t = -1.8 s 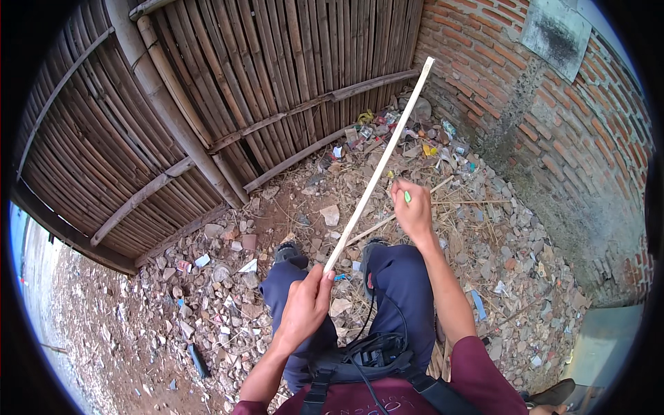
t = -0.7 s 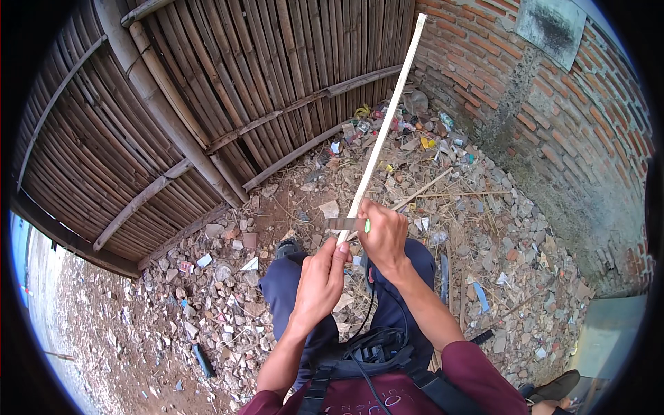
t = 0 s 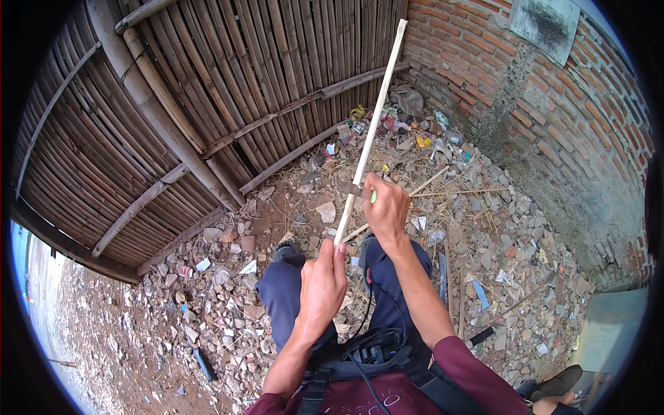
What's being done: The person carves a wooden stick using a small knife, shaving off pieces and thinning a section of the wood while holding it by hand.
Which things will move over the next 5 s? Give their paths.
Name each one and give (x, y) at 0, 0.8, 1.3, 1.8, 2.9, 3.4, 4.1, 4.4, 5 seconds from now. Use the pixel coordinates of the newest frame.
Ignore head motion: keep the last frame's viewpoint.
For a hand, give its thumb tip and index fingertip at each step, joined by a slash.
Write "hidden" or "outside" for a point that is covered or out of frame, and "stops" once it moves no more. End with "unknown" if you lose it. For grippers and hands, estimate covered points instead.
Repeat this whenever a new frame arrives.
pale wooden stick: (371, 133) (382, 130) (372, 128) (356, 123) (343, 121) (336, 123) (343, 168) (343, 165) (351, 155)
small knife with green handle: (365, 193) (365, 198) (366, 189) (352, 174) (348, 159) (345, 138) (436, 112) (410, 166) (386, 218)
left hand: (341, 247)/(336, 257) (343, 248)/(335, 256) (343, 249)/(334, 256) (331, 243)/(321, 252) (326, 227)/(318, 236) (319, 229)/(311, 238) (304, 281)/(302, 294) (307, 276)/(307, 293) (313, 268)/(313, 286)
right hand: (369, 187)/(371, 187) (370, 191)/(372, 191) (367, 180)/(370, 182) (359, 162)/(360, 167) (354, 154)/(352, 157) (351, 137)/(349, 140) (419, 123)/(414, 125) (395, 176)/(387, 176) (381, 225)/(369, 227)

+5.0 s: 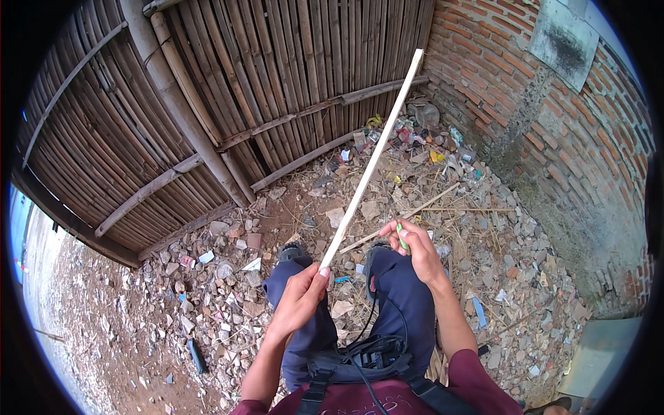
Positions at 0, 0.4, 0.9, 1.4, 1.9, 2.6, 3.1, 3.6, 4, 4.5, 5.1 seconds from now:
pale wooden stick: (372, 165) (386, 169) (389, 170) (393, 168) (395, 169) (405, 188) (395, 177) (396, 190) (392, 204) (374, 218) (387, 190)
small knife with green handle: (399, 228) (388, 225) (374, 243) (375, 246) (368, 253) (416, 198) (374, 253) (398, 213) (412, 199) (459, 178) (364, 262)
left hand: (325, 271)/(323, 289) (333, 274)/(327, 288) (336, 276)/(334, 293) (336, 279)/(332, 298) (340, 278)/(335, 295) (347, 289)/(341, 302) (339, 283)/(336, 304) (343, 291)/(338, 307) (340, 301)/(335, 314) (324, 315)/(324, 326) (334, 288)/(341, 290)
right hand: (395, 235)/(382, 236) (396, 240)/(393, 213) (380, 255)/(376, 232) (380, 256)/(388, 245) (374, 264)/(389, 257) (410, 215)/(419, 216) (377, 262)/(390, 254) (398, 225)/(409, 224) (411, 207)/(419, 206) (461, 182)/(453, 194) (367, 271)/(379, 263)

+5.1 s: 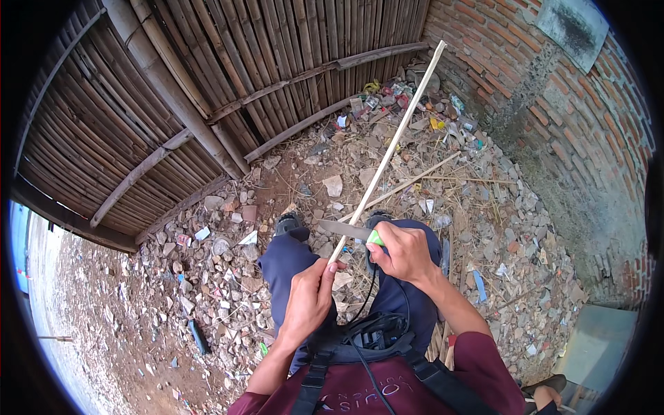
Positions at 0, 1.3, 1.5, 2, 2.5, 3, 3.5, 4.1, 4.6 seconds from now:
pale wooden stick: (389, 156) (374, 185) (388, 177) (400, 168) (391, 152) (395, 111) (381, 90) (370, 97) (363, 101)
small knife with green handle: (364, 234) (427, 162) (413, 174) (414, 175) (365, 237) (360, 208) (358, 174) (352, 175) (351, 164)
left hand: (333, 264)/(340, 265) (319, 286)/(322, 301) (326, 281)/(331, 296) (340, 264)/(341, 262) (340, 251)/(345, 258) (347, 227)/(345, 229) (341, 209)/(342, 214) (336, 215)/(334, 221) (332, 218)/(328, 226)
right hand: (368, 244)/(381, 236) (427, 167)/(412, 175) (396, 189)/(388, 188) (394, 190)/(389, 192) (369, 250)/(376, 236) (357, 203)/(363, 202) (360, 159)/(366, 178) (354, 155)/(359, 175) (354, 141)/(360, 166)

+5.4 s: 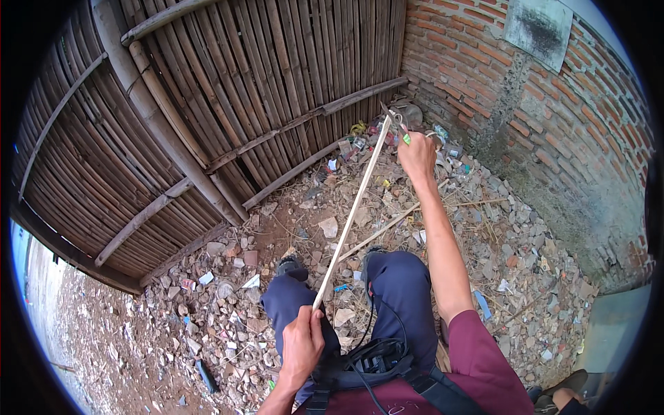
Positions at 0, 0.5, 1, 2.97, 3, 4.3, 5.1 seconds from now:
pale wooden stick: (353, 213) (367, 201) (368, 221) (350, 183) (354, 184) (341, 208) (377, 209)
small knife with green handle: (403, 131) (396, 185) (398, 195) (357, 206) (362, 201) (398, 144) (408, 203)
left hand: (319, 312)/(318, 317) (326, 291)/(328, 305) (326, 292)/(328, 312) (331, 286)/(328, 294) (333, 287)/(329, 296) (304, 314)/(301, 325) (322, 295)/(321, 315)
right hand: (406, 129)/(408, 146) (375, 188)/(359, 194) (372, 203)/(359, 213) (352, 192)/(361, 214) (356, 188)/(364, 210) (390, 139)/(391, 162) (379, 208)/(374, 210)

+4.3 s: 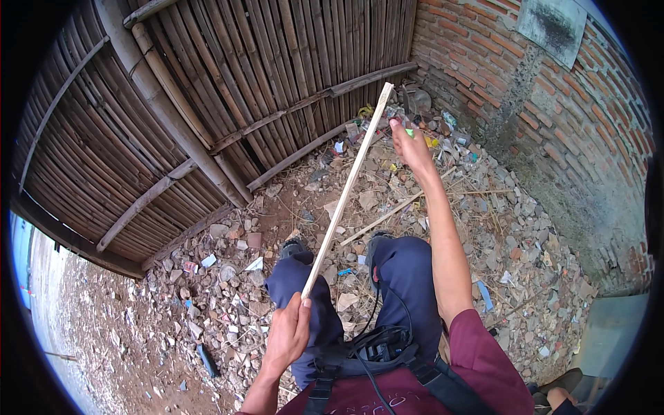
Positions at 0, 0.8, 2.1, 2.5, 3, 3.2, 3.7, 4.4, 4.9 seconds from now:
pale wooden stick: (348, 191) (385, 192) (373, 175) (363, 181) (352, 197) (350, 197) (335, 195) (341, 188) (339, 196)
small knife with green handle: (407, 128) (417, 187) (405, 181) (381, 198) (381, 200) (381, 197) (375, 185) (352, 172) (348, 190)
left hand: (308, 300)/(305, 312) (326, 281)/(325, 301) (347, 184)/(339, 162) (355, 170)/(347, 146) (315, 173)/(322, 159) (325, 194)/(331, 177) (339, 201)/(345, 201) (339, 200)/(347, 192) (339, 204)/(347, 206)
right hand: (398, 122)/(399, 146) (386, 192)/(381, 194) (372, 177)/(373, 173) (352, 200)/(361, 194) (347, 207)/(349, 201) (347, 204)/(348, 197) (375, 190)/(374, 177) (357, 183)/(369, 171) (351, 197)/(358, 195)

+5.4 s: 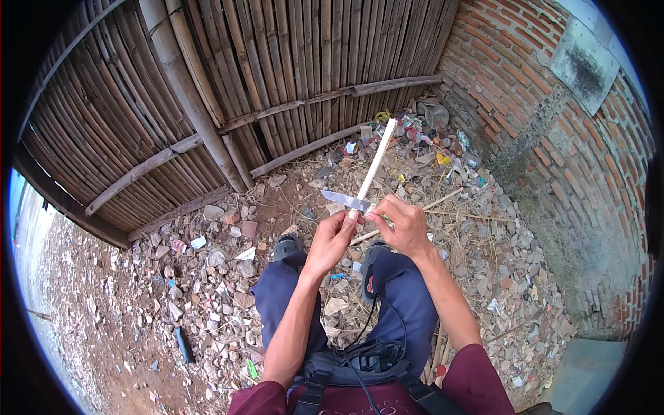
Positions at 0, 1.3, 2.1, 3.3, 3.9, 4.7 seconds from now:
pale wooden stick: (357, 203) (366, 211) (365, 207) (365, 187) (369, 189) (377, 184)
small knife with green handle: (366, 207) (441, 136) (408, 167) (374, 200) (371, 209) (390, 184)
left hand: (354, 212)/(362, 224) (359, 221)/(357, 240) (362, 221)/(364, 229) (348, 218)/(350, 230) stops
right hand: (371, 216)/(376, 214) (440, 144)/(449, 150) (388, 175)/(381, 174) (379, 208)/(387, 200) (377, 220)/(379, 217) (397, 194)/(401, 194)

